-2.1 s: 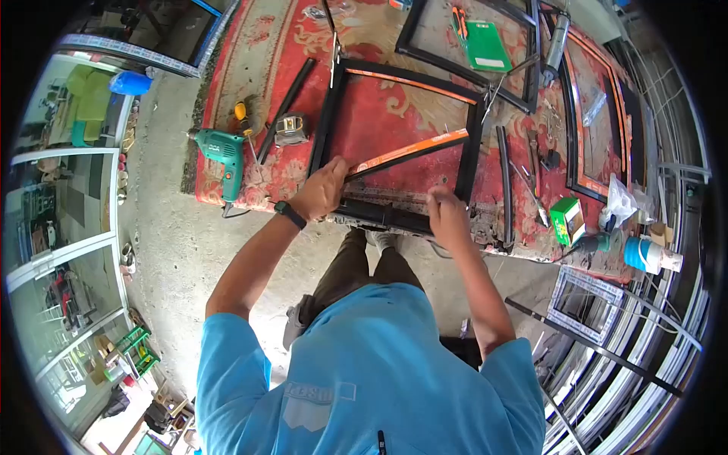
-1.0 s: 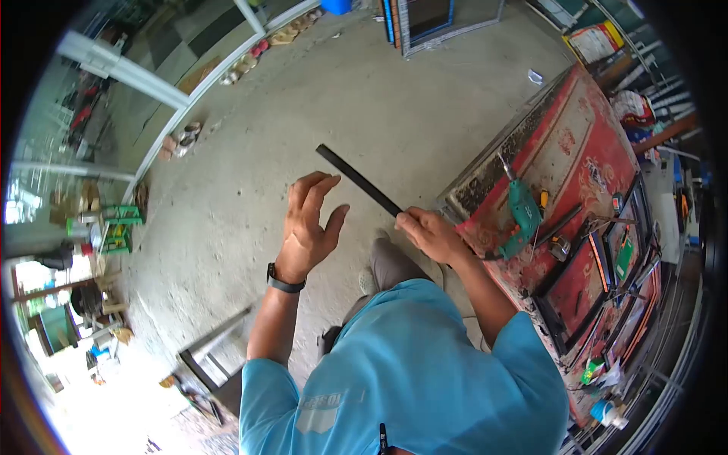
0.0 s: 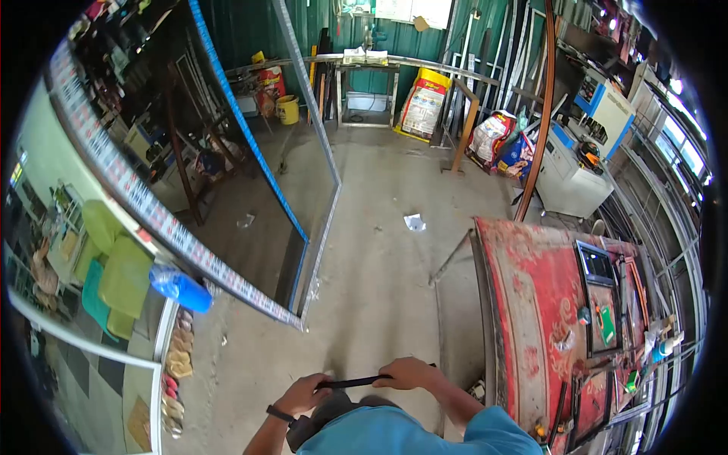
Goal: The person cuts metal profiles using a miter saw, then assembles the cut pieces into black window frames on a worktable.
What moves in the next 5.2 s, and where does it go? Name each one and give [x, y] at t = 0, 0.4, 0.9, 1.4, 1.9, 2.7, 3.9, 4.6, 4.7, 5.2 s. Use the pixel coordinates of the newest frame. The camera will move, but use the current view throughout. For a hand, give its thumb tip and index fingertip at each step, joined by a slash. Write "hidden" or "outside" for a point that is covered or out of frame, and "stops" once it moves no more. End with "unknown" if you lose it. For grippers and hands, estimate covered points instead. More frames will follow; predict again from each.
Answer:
black metal profile strip: [353, 382] [403, 215] [381, 133] [371, 71] [363, 50] [357, 51] stops
left hand: [331, 391]/[331, 381] [370, 217]/[366, 216] [360, 139]/[358, 141] [357, 76]/[356, 77] [350, 51]/[350, 51] stops
right hand: [375, 386]/[388, 381] [415, 213]/[423, 204] [398, 106]/[399, 103] [409, 85]/[410, 84] [385, 29]/[387, 27] [369, 24]/[374, 28] [374, 31]/[373, 38] stops

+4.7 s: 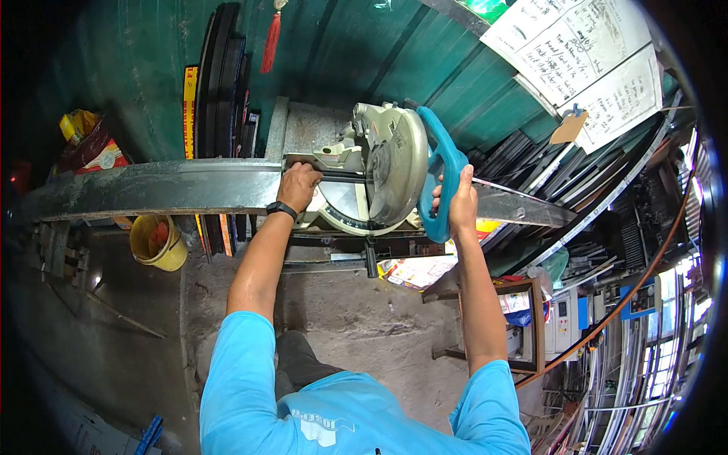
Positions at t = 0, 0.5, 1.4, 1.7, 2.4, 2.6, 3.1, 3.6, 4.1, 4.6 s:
left hand: [316, 180]/[319, 177] [316, 181]/[319, 178] [316, 180]/[319, 178] [316, 180]/[319, 178] [316, 180]/[319, 177] [315, 180]/[319, 178] [315, 180]/[319, 177] [322, 181]/[324, 179] [332, 181]/[334, 178] [332, 181]/[335, 178]
right hand: [472, 166]/[441, 179] [475, 156]/[444, 173] [470, 170]/[439, 182] [470, 172]/[438, 184] [468, 175]/[437, 186] [468, 175]/[437, 187] [468, 176]/[436, 188] [480, 142]/[447, 163] [478, 148]/[446, 169] [473, 161]/[442, 176]

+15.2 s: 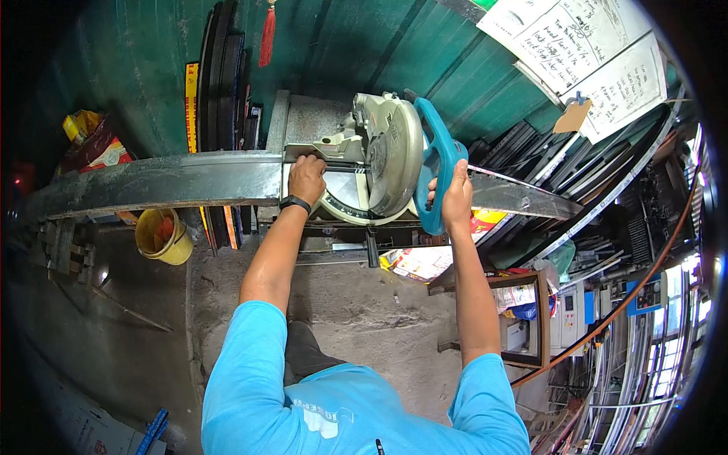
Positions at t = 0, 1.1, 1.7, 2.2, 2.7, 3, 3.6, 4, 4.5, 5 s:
black metal profile strip: [346, 166] [343, 166] [343, 166] [343, 166] [343, 166] [343, 167] [346, 166] [386, 232] [471, 409] outside
miter saw head with teal handle: [405, 160] [411, 153] [408, 158] [406, 158] [404, 160] [404, 161] [418, 138] [409, 143] [409, 143] hidden
left hand: [319, 171]/[323, 169] [315, 171]/[321, 167] [316, 170]/[321, 169] [315, 170]/[321, 168] [315, 171]/[321, 168] [315, 171]/[320, 167] [317, 170]/[321, 168] [332, 229]/[332, 224] [444, 401]/[451, 397] outside
right hand: [466, 161]/[440, 173] [473, 141]/[443, 155] [469, 153]/[442, 170] [465, 160]/[440, 168] [465, 162]/[439, 170] [464, 163]/[440, 170] [482, 107]/[454, 127] [507, 252]/[504, 246] [458, 395]/[455, 394] outside

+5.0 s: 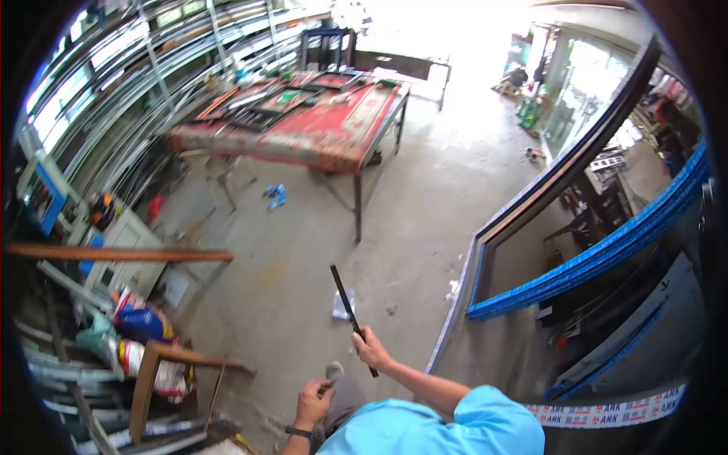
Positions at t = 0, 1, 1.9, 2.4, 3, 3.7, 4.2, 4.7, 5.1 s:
black metal profile strip: [354, 320] hidden hidden hidden [360, 52] [311, 55] [293, 61] [302, 55] [312, 56]
flat metal file: hidden hidden hidden hidden [315, 53] [294, 72] [301, 47] [308, 45] [316, 43]
left hand: [334, 390]/[330, 384] [437, 146]/[439, 145] [445, 87]/[445, 86] [419, 72]/[418, 72] [356, 62]/[354, 63] [290, 82]/[295, 84] [302, 59]/[302, 60] [316, 54]/[316, 56] [323, 53]/[323, 55]
right hand: [352, 334]/[355, 335] [516, 73]/[513, 79] [466, 35]/[465, 35] [436, 19]/[435, 19] [364, 51]/[365, 54] [315, 53]/[316, 56] [296, 59]/[299, 62] [302, 52]/[306, 55] [311, 53]/[314, 55]

